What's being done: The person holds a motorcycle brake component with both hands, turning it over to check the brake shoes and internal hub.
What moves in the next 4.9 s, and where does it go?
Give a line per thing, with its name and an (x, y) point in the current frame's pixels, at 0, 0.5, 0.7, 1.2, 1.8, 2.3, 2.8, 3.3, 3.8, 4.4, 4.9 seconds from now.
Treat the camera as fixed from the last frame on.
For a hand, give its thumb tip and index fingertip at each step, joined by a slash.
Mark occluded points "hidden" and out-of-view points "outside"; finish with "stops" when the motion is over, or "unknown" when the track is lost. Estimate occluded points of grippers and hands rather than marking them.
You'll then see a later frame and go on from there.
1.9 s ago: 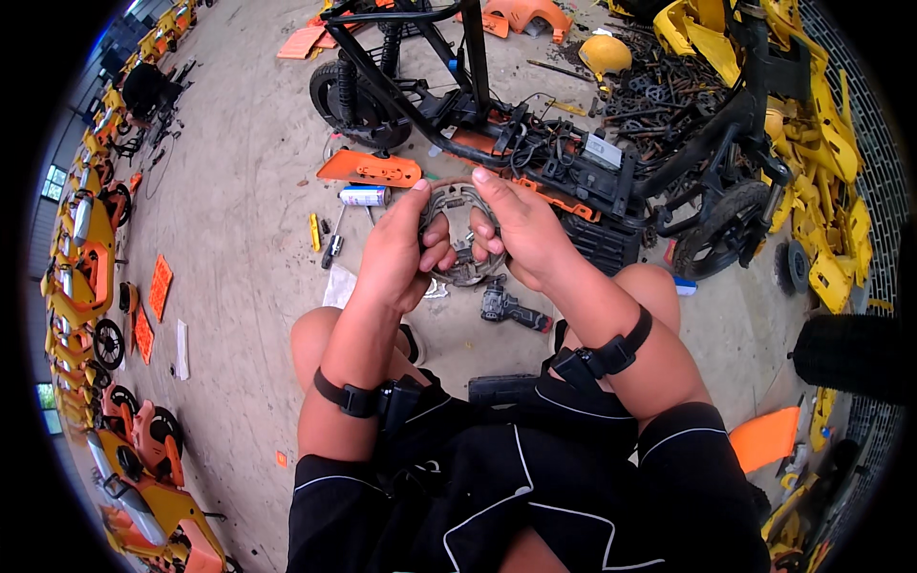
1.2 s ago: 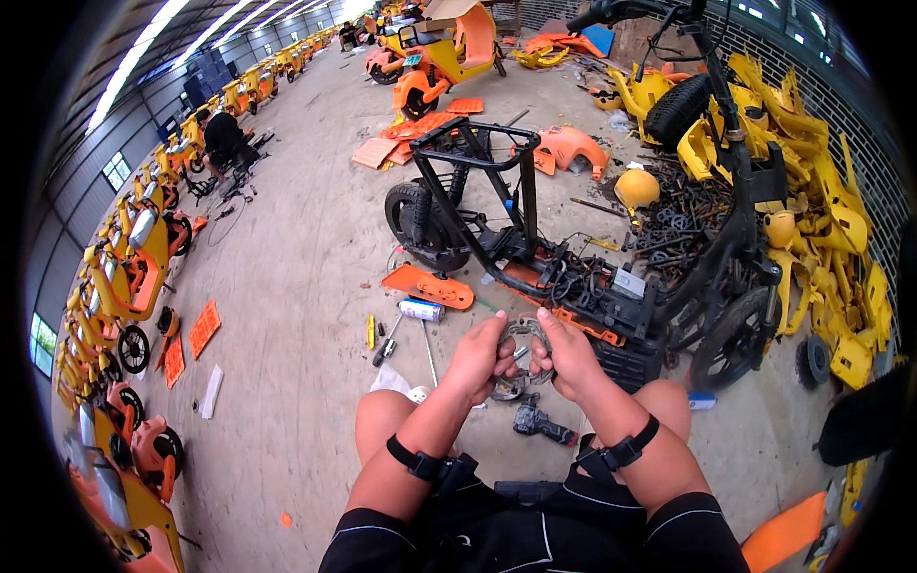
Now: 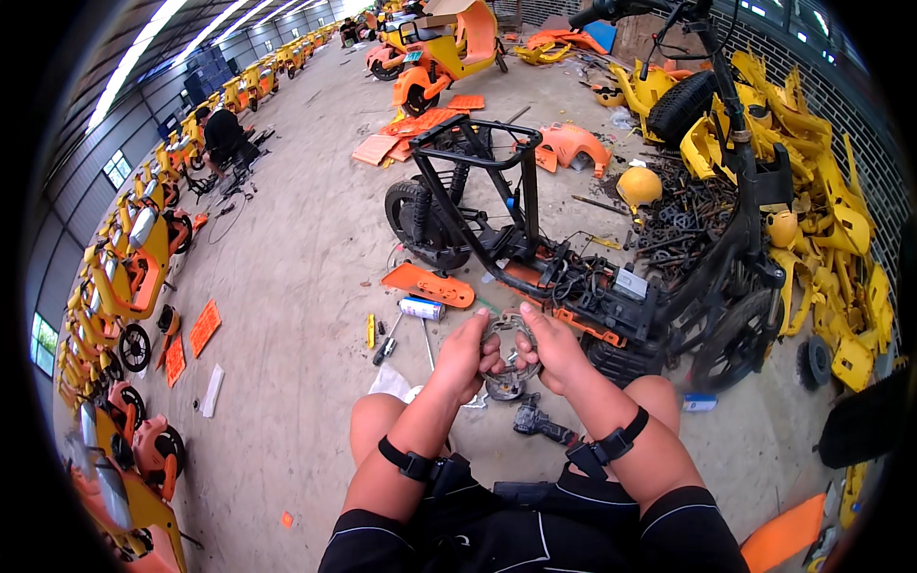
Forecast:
ring-shaped metal brake shoe assembly: (509, 348) (507, 360) (509, 351) (511, 335) (510, 365) (510, 350) (507, 337) (504, 363) (510, 346) (521, 321) (516, 345)
left hand: (482, 310)/(492, 326) (481, 317)/(490, 334) (485, 313)/(492, 331) (485, 299)/(500, 316) (501, 335)/(504, 334) (504, 317)/(511, 321) (497, 307)/(503, 311) (492, 329)/(498, 333) (504, 321)/(502, 325) (518, 299)/(516, 305) (511, 317)/(511, 320)
right hand: (527, 306)/(509, 320) (531, 313)/(520, 335) (532, 308)/(523, 329) (524, 296)/(520, 308) (515, 333)/(510, 331) (517, 317)/(511, 317) (511, 304)/(506, 306) (508, 327)/(503, 328) (518, 319)/(513, 326) (534, 296)/(527, 304) (528, 317)/(524, 329)

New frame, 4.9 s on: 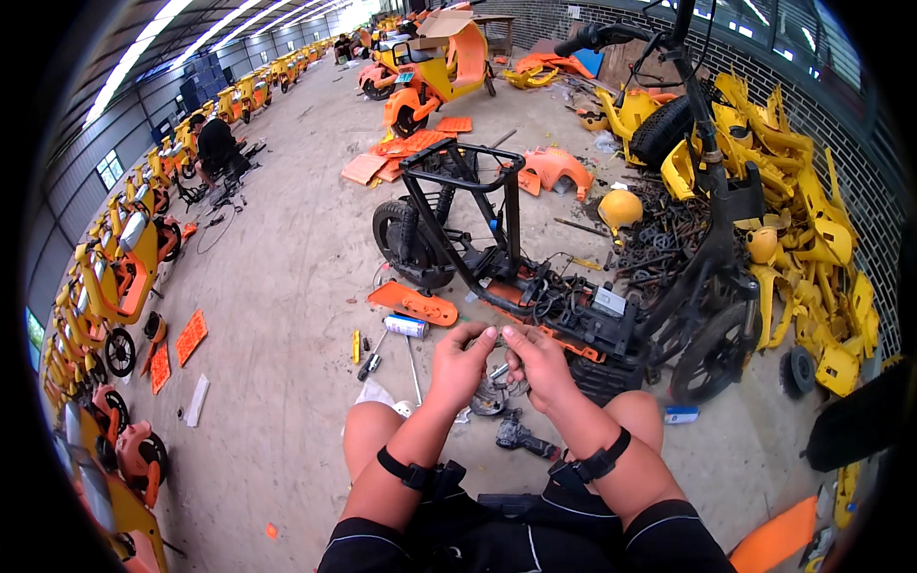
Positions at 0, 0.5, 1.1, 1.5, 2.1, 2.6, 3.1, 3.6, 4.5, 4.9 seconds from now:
ring-shaped metal brake shoe assembly: (497, 355) (498, 347) (492, 346) (487, 371) (482, 326) (490, 329) (489, 348) (491, 338) (479, 366) (480, 357)
left hand: (492, 329)/(493, 333) (497, 322)/(496, 328) (491, 343)/(481, 322) (482, 365)/(473, 346) (473, 318)/(464, 316) (482, 323)/(476, 323) (486, 339)/(478, 338) (490, 329)/(485, 326) (464, 362)/(464, 350) (478, 356)/(477, 341)
right hand: (508, 328)/(505, 340) (510, 320)/(505, 331) (490, 320)/(491, 323) (483, 347)/(485, 345) (497, 325)/(487, 318) (500, 338)/(489, 335) (502, 360)/(488, 358) (500, 348)/(491, 342) (473, 377)/(471, 370) (476, 385)/(481, 370)

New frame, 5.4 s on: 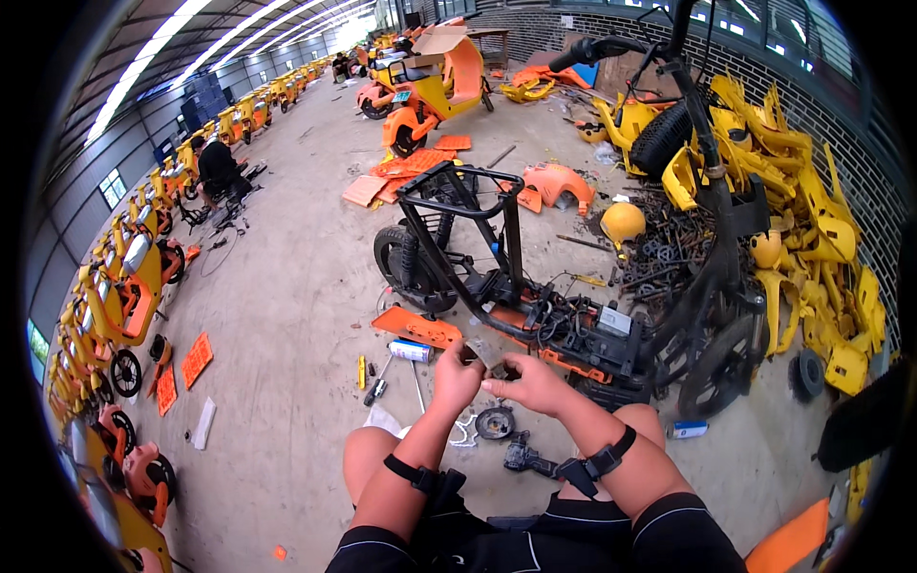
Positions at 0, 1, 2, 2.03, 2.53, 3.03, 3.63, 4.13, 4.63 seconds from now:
ring-shaped metal brake shoe assembly: (486, 367) (505, 378) (501, 382) (501, 381) (510, 382) (505, 383) (501, 384) (496, 382) (484, 384)
left hand: (481, 361)/(479, 349) (487, 368)/(491, 366) (485, 373)/(491, 367) (486, 372)/(492, 367) (496, 374)/(497, 367) (496, 375)/(497, 368) (493, 376)/(495, 368) (495, 377)/(485, 365) (477, 381)/(464, 363)
right hand: (485, 386)/(489, 371) (506, 369)/(504, 374) (499, 378)/(499, 379) (499, 376)/(499, 379) (505, 375)/(504, 376) (504, 370)/(503, 375) (499, 379)/(498, 378) (494, 373)/(502, 380) (490, 382)/(505, 377)

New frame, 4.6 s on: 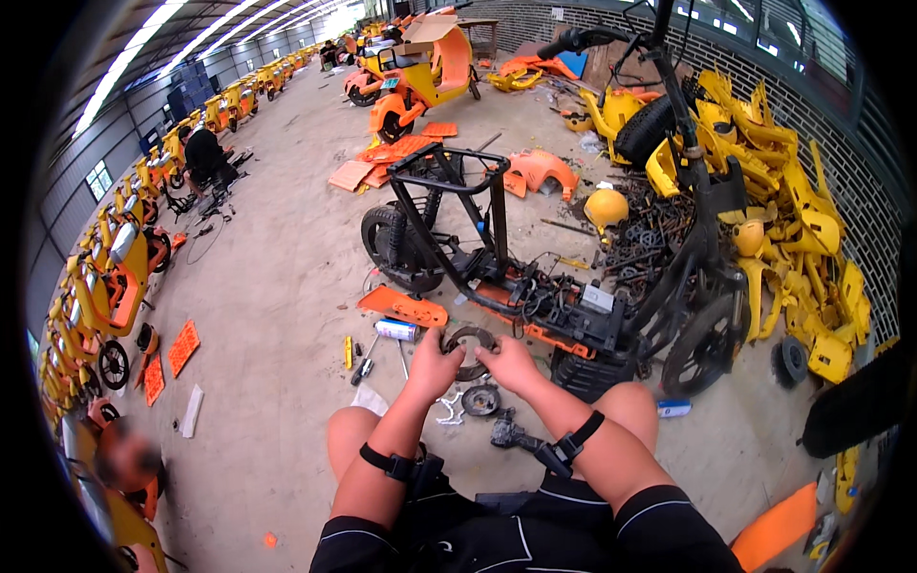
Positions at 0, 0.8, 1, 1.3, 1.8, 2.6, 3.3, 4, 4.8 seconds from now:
ring-shaped metal brake shoe assembly: (468, 354) (477, 343) (474, 338) (465, 342) (472, 362) (463, 336) (468, 363) (476, 343) (482, 356)
left hand: (462, 350)/(449, 334) (461, 337)/(449, 319) (459, 332)/(448, 316) (453, 336)/(445, 323) (459, 355)/(450, 348) (454, 337)/(439, 331) (458, 366)/(441, 362) (461, 343)/(446, 341) (468, 364)/(465, 345)
right hand: (475, 351)/(489, 348) (481, 345)/(497, 336) (480, 347)/(496, 334) (478, 351)/(492, 338) (485, 364)/(498, 350) (479, 341)/(491, 328) (483, 370)/(499, 354) (487, 348)/(502, 332) (486, 364)/(499, 341)

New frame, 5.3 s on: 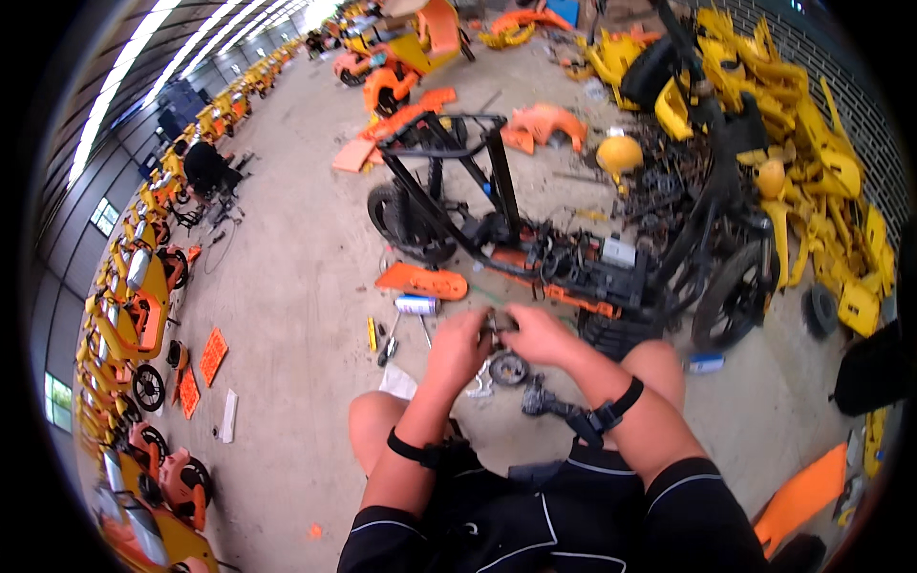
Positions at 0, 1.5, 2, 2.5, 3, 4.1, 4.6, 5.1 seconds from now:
ring-shaped metal brake shoe assembly: (496, 328) (495, 341) (503, 339) (508, 328) (495, 333) (484, 334) (461, 346) (450, 356)
left hand: (487, 336)/(486, 310) (488, 334)/(478, 313) (495, 329)/(488, 309) (498, 319)/(489, 300) (481, 329)/(474, 308) (476, 323)/(473, 304) (453, 335)/(447, 313) (442, 345)/(435, 327)
right hand: (500, 336)/(505, 319) (498, 323)/(499, 308) (506, 321)/(506, 309) (508, 311)/(508, 298) (493, 320)/(492, 308) (497, 314)/(506, 282) unknown

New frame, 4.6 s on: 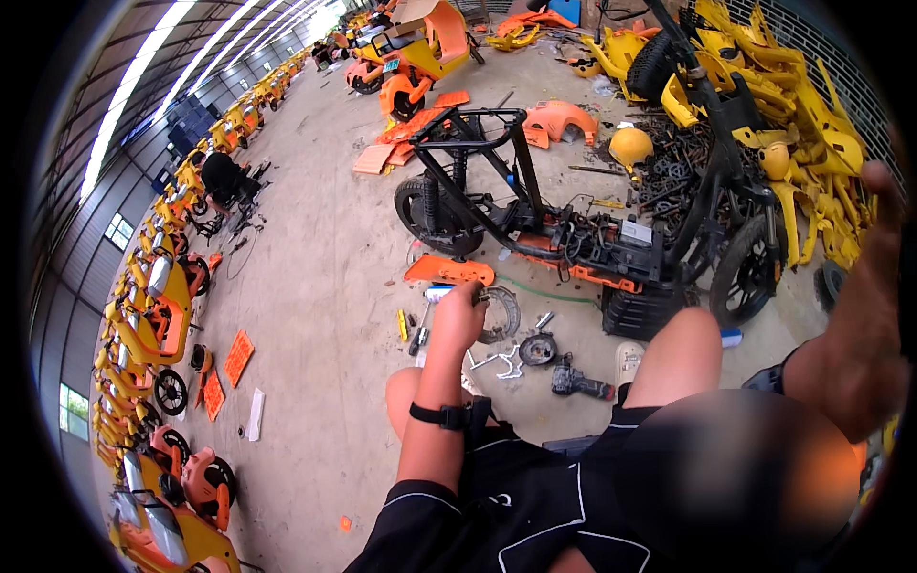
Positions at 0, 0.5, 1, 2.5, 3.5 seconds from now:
left hand: (485, 305)/(479, 286) (475, 316)/(468, 300) (472, 309)/(467, 295) (465, 317)/(463, 300) (490, 322)/(484, 305)

